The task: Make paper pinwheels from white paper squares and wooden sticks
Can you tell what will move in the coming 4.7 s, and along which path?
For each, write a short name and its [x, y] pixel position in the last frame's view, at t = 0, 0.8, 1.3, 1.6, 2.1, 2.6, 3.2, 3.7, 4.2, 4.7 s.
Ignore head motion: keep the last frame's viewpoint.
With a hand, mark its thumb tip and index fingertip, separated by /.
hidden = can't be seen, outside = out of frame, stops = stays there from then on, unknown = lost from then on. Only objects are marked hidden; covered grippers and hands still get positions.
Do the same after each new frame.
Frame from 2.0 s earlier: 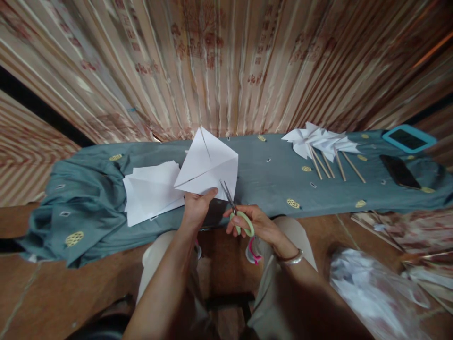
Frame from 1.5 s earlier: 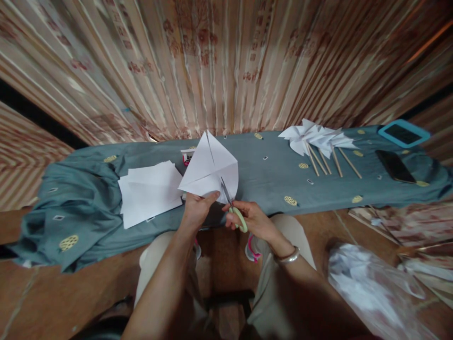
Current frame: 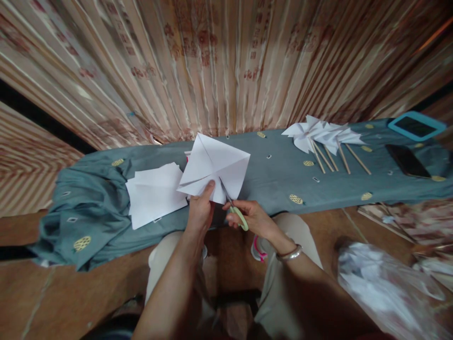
white paper square with diagonal slits: [214, 171] [213, 171] [212, 171] [213, 170] [204, 170] [222, 183] [238, 194] [234, 176] [215, 170] [201, 169]
scissors with light green handles: [232, 205] [232, 204] [232, 204] [232, 204] [235, 212] [279, 183] [273, 187] [262, 181] [247, 190] [234, 211]
left hand: [217, 181]/[211, 177] [215, 180]/[209, 173] [215, 180]/[208, 173] [215, 180]/[210, 174] [206, 178]/[201, 173] [218, 189]/[213, 180] [225, 191]/[225, 186] [242, 195]/[235, 184] [220, 186]/[214, 181] [209, 184]/[205, 181]
right hand: [224, 218]/[223, 213] [225, 218]/[223, 215] [224, 218]/[224, 215] [224, 218]/[224, 215] [238, 225]/[230, 226] [274, 185]/[264, 184] [259, 196]/[262, 187] [247, 185]/[251, 180] [236, 196]/[236, 195] [231, 223]/[225, 221]

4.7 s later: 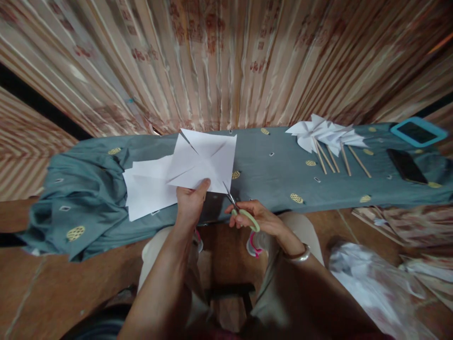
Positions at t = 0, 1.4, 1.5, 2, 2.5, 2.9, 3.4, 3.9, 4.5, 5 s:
white paper square with diagonal slits: [204, 162] [207, 164] [206, 163] [206, 163] [206, 163] [206, 162] [205, 162] [205, 163] [211, 165] [215, 167]
left hand: [212, 178]/[207, 175] [213, 180]/[209, 180] [213, 180]/[209, 181] [213, 180]/[208, 176] [212, 180]/[208, 178] [212, 180]/[207, 173] [212, 180]/[208, 176] [212, 180]/[208, 174] [217, 183]/[212, 180] [220, 185]/[215, 183]

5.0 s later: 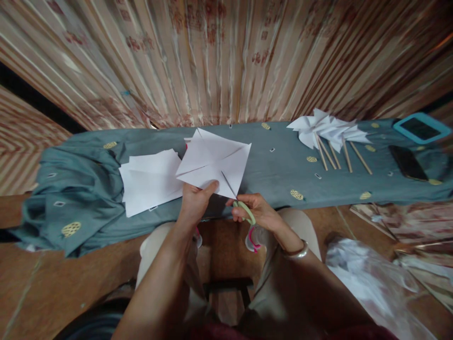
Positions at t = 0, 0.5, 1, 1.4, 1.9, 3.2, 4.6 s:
white paper square with diagonal slits: [214, 162] [216, 163] [215, 163] [217, 164] [217, 164] [218, 165] [223, 168]
scissors with light green handles: [237, 200] [237, 199] [237, 199] [239, 199] [239, 199] [239, 200] [274, 190]
right hand: [229, 216]/[227, 209] [229, 215]/[227, 208] [229, 216]/[228, 209] [230, 215]/[228, 208] [230, 214]/[229, 209] [229, 211]/[230, 210] [265, 199]/[269, 188]

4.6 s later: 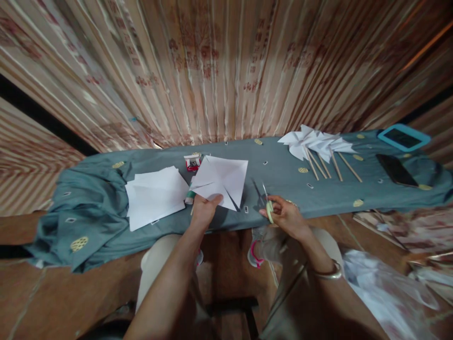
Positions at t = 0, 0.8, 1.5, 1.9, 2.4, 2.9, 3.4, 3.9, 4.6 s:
white paper square with diagonal slits: [220, 181] [226, 190] [220, 195] stops
scissors with light green handles: [268, 201] [261, 181] [255, 180] stops
green and white glue stick: [190, 195] [190, 195] [190, 195] [190, 195] [190, 195] [190, 195] [184, 190] [202, 176] [248, 160]
white glue stick cap: [188, 201] [188, 201] [188, 201] [188, 201] [188, 201] [188, 201] [177, 197] [198, 191] [233, 206]
left hand: [223, 195]/[218, 189] [232, 199]/[228, 192] [220, 213]/[215, 202] [237, 227]/[236, 226] [245, 229]/[244, 225] [207, 208]/[208, 204] [167, 192]/[167, 187] [203, 191]/[204, 187] [237, 208]/[239, 207]
right hand: [260, 209]/[264, 200] [263, 186]/[265, 180] [224, 182]/[219, 181] [196, 166]/[196, 169] [193, 164]/[193, 162] [191, 170]/[192, 171] [188, 185]/[189, 186] [199, 187]/[199, 183] [245, 160]/[247, 166]

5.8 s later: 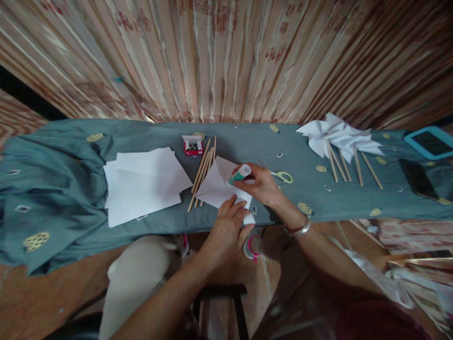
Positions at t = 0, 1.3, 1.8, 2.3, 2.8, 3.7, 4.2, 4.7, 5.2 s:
green and white glue stick: [240, 174] [232, 180] [232, 180] [232, 176] [232, 178] [247, 167] [247, 174] [247, 172] [239, 178]
white glue stick cap: [249, 219] [249, 219] [249, 219] [249, 219] [250, 219] [249, 218] [222, 190] [214, 186] [220, 189]
left hand: [251, 226]/[253, 215] [252, 226]/[252, 215] [251, 226]/[253, 215] [251, 226]/[252, 215] [252, 226]/[253, 215] [252, 225]/[253, 214] [229, 197]/[224, 185] [222, 191]/[219, 184] [228, 197]/[221, 184]
right hand: [233, 182]/[234, 176] [230, 178]/[232, 177] [237, 178]/[223, 176] [228, 175]/[230, 170] [228, 180]/[231, 176] [254, 157]/[255, 164] [254, 164]/[250, 165] [257, 163]/[256, 163] [252, 171]/[247, 169]

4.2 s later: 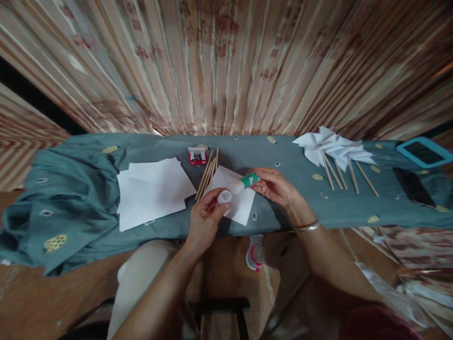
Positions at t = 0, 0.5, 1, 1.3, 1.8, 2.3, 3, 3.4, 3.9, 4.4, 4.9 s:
green and white glue stick: [247, 181] [247, 180] [240, 186] [240, 187] [241, 191] [235, 197] [221, 193] [193, 180] [197, 181] stops
white glue stick cap: [224, 196] [217, 193] [223, 196] [222, 196] [225, 198] [222, 203] [207, 199] [182, 188] [186, 190] stops
left hand: [231, 203]/[227, 191] [225, 197]/[222, 191] [230, 202]/[224, 191] [229, 202]/[224, 190] [231, 204]/[227, 192] [226, 207]/[225, 197] [210, 202]/[210, 192] [186, 190]/[184, 183] [231, 220]/[233, 203] [235, 215]/[238, 210] [237, 221]/[238, 216]
right hand: [254, 173]/[250, 174] [256, 171]/[255, 172] [251, 179]/[247, 177] [252, 181]/[248, 177] [249, 189]/[246, 181] [242, 192]/[238, 190] [230, 188]/[227, 186] [247, 217]/[240, 196] [248, 226]/[241, 204] [249, 226]/[242, 202] [248, 205]/[243, 205]

